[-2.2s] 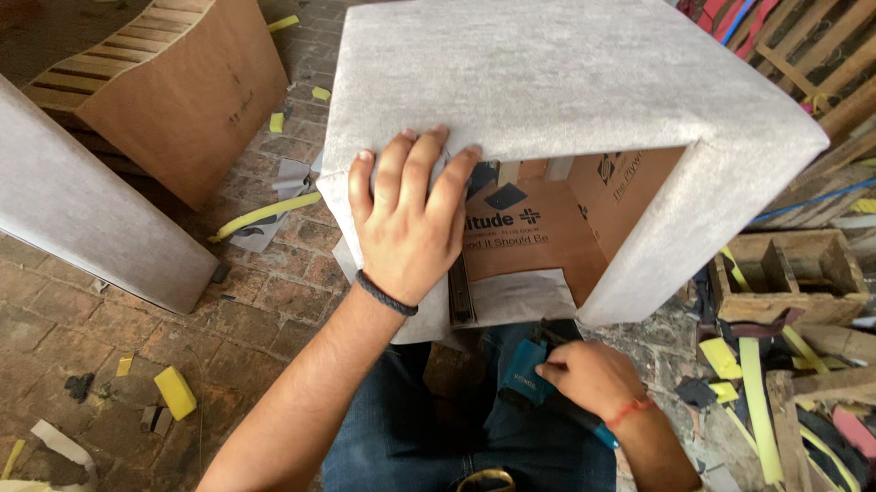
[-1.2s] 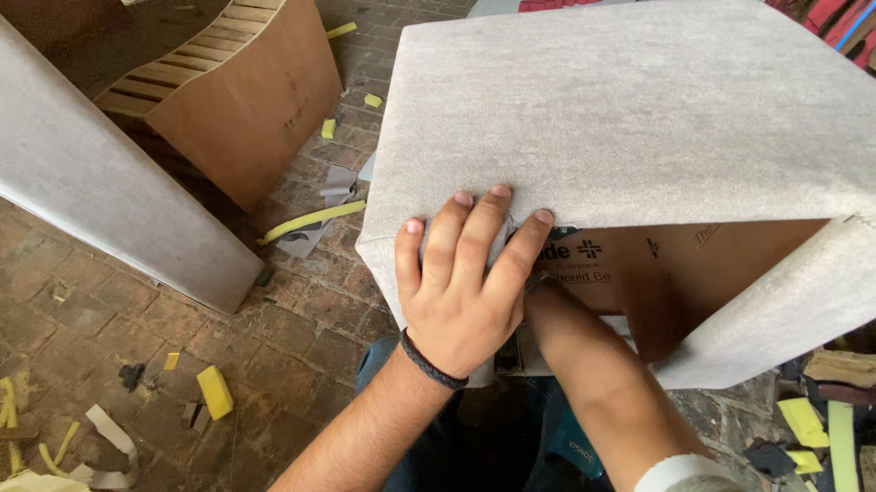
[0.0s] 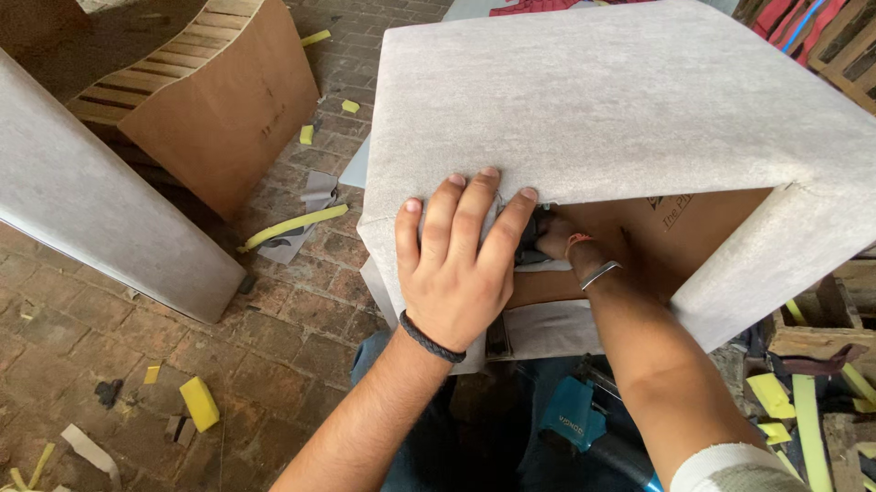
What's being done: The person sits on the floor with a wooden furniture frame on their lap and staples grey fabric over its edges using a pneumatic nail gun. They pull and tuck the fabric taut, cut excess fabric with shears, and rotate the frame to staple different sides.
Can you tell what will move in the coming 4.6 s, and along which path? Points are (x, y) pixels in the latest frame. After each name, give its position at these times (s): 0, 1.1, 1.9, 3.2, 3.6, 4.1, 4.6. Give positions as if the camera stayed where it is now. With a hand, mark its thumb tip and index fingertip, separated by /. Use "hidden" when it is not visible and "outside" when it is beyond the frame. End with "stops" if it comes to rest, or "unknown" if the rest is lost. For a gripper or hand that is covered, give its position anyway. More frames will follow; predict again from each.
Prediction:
grey fabric-covered wooden box frame: (609, 167) (584, 219) (568, 196) (535, 194) (558, 182) (554, 184) (542, 189)
dark fabric scrap: (534, 235) (837, 452) hidden hidden hidden hidden hidden
left hand: (496, 222)/(523, 185) (487, 258)/(506, 217) (491, 239)/(515, 207) (651, 298)/(673, 299) (696, 216)/(749, 244) (691, 273)/(717, 282) (683, 276)/(697, 280)
right hand: (534, 237)/(529, 226) (813, 452)/(865, 436) (655, 288)/(803, 293) (675, 344)/(725, 319) (684, 254)/outside (732, 310)/(840, 266) (700, 314)/(823, 301)

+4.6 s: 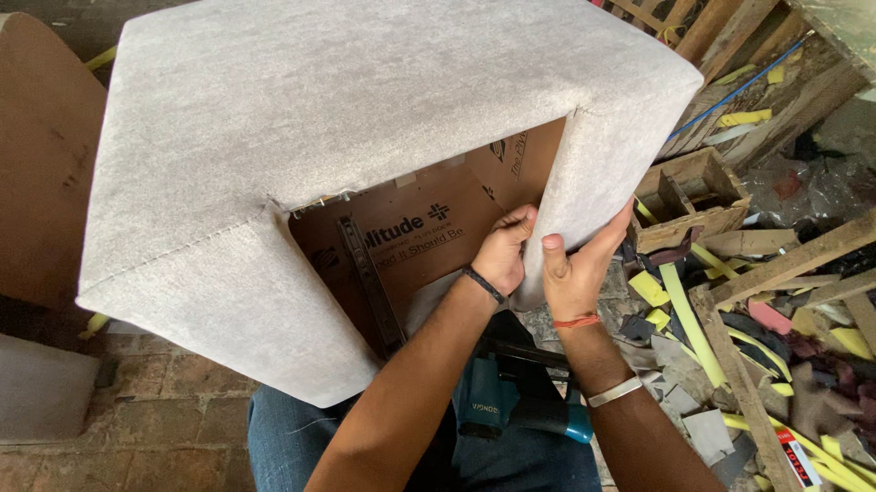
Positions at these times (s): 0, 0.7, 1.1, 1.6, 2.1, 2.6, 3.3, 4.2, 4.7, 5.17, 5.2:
grey fabric-covered wooden box frame: (383, 164) (311, 158) (315, 111) (315, 82) (219, 142) (197, 146) (268, 112) (231, 83) (289, 120) (327, 120) (324, 122)
left hand: (532, 211)/(544, 211) (494, 199)/(480, 192) (248, 73)/(303, 109) outside outside outside (10, 113)/(78, 139) (204, 141)/(163, 144) outside outside outside
right hand: (543, 240)/(628, 199) (539, 211)/(555, 191) (480, 151)/(470, 154) (502, 110)/(479, 124) (397, 130)/(405, 102) outside (392, 0)/outside outside/(293, 7) (359, 104)/(360, 69) (365, 116)/(368, 77) (365, 120)/(368, 81)

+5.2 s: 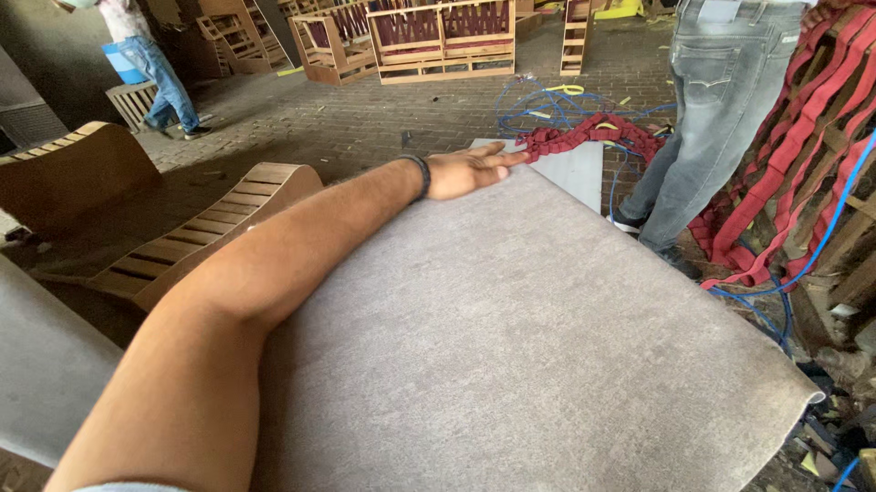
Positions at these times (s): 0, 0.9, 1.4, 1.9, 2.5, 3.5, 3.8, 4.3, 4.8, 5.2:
grey fabric-covered wooden box frame: (520, 355) (483, 349) (484, 346) (486, 346) (486, 332) (487, 372) (504, 383) (504, 367) (499, 345) (495, 349)
left hand: (513, 170)/(530, 154) (515, 425)/(570, 362) (541, 434)/(584, 379) (538, 404)/(595, 363) (528, 406)/(587, 362) (534, 454)/(571, 337) outside/(399, 382) (405, 452)/(398, 400) (402, 439)/(406, 409) (406, 457)/(370, 364)
right hand: (582, 419)/(588, 362) (554, 416)/(546, 366) (539, 379)/(526, 415) outside outside outside outside outside (439, 419)/(432, 475) (426, 455)/(421, 489)

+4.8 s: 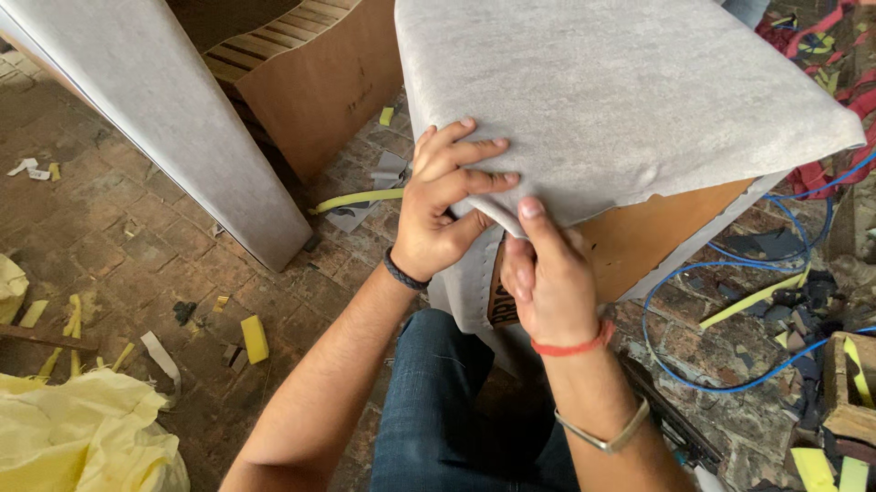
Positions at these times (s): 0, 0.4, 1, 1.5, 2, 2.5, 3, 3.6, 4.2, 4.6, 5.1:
grey fabric-covered wooden box frame: (602, 144) (594, 150) (598, 152) (593, 165) (592, 166) (593, 166) (596, 166) (593, 166) (592, 164) (575, 169) (499, 144)
blue pneumatic nail gun: (664, 417) (664, 417) (664, 417) (604, 394) (639, 328) (630, 304) (578, 302) (550, 310) (610, 352) (617, 411) (617, 411)
left hand: (494, 212)/(509, 182) (495, 225)/(486, 140) (522, 215)/(527, 157) (517, 223)/(543, 177) (502, 228)/(547, 176) (502, 234)/(551, 178) (497, 235)/(519, 181) (475, 243)/(505, 184) (493, 249)/(486, 188) (505, 248)/(462, 180) (393, 180)/(331, 112)
right hand: (528, 201)/(513, 241) (507, 231)/(493, 260) (504, 234)/(490, 255) (590, 440)/(630, 384) (601, 362)/(612, 362) (576, 325)/(590, 292) (539, 324)/(550, 305) (521, 329)/(535, 325) (593, 379)/(621, 339) (596, 449)/(613, 401) (598, 436)/(611, 405)

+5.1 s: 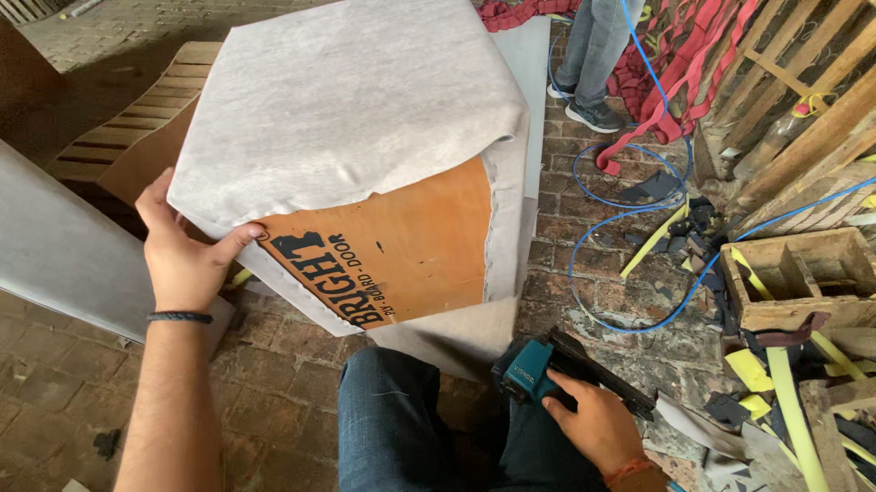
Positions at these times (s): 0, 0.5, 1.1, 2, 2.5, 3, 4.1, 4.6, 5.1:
grey fabric-covered wooden box frame: (363, 164) (379, 159) (379, 159) (374, 151) (372, 156) (376, 173) (375, 154) (381, 151) (382, 154)
blue pneumatic nail gun: (543, 372) (524, 364) (524, 364) (524, 364) (524, 364) (544, 382) (566, 226) (544, 228) (484, 247)
left hand: (266, 225)/(182, 176) (415, 214)/(372, 129) (371, 100)/(355, 59) (522, 155)/(531, 95) (512, 178)/(531, 82) (527, 170)/(525, 95) (493, 205)/(548, 83) (461, 178)/(480, 97) (430, 215)/(490, 93)
right hand: (544, 402)/(549, 370) (509, 312)/(504, 284) (493, 154)/(474, 194) (515, 180)/(507, 184) (512, 187)/(497, 200) (548, 419)/(566, 373) (531, 259)/(543, 252) (513, 261)/(526, 252) (479, 268)/(497, 262)

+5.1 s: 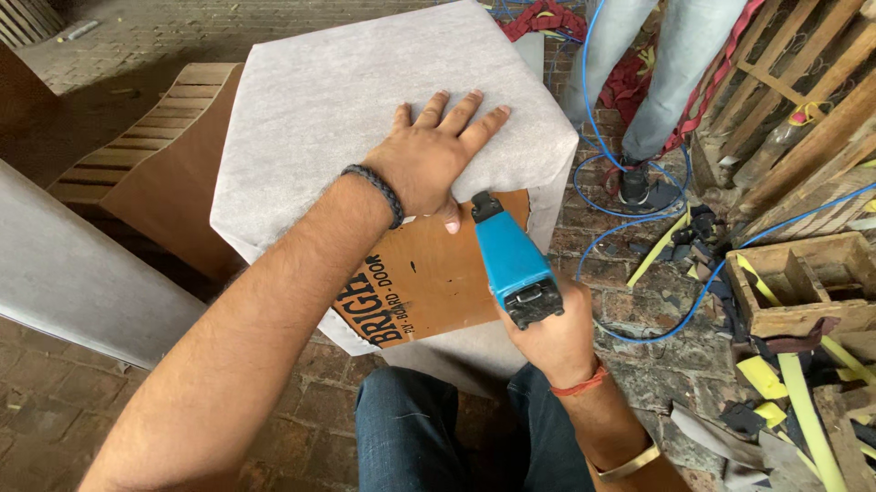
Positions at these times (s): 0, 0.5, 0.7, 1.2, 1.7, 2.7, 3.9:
grey fabric-covered wooden box frame: (397, 171) (396, 176) (394, 170) (403, 195) (408, 244) stops
blue pneumatic nail gun: (515, 262) (471, 264) (463, 271) (532, 337) (571, 396) (627, 401) hidden
left hand: (445, 230)/(503, 110) (440, 126)/(493, 100) (439, 114)/(490, 94) (453, 142)/(458, 125) (444, 241)/(432, 203) (454, 470)/(450, 448) outside
right hand: (496, 282)/(514, 276) (479, 286)/(488, 263) (468, 291)/(478, 258) (543, 366)/(551, 317) (573, 427)/(574, 387) (625, 420)/(642, 388) unknown

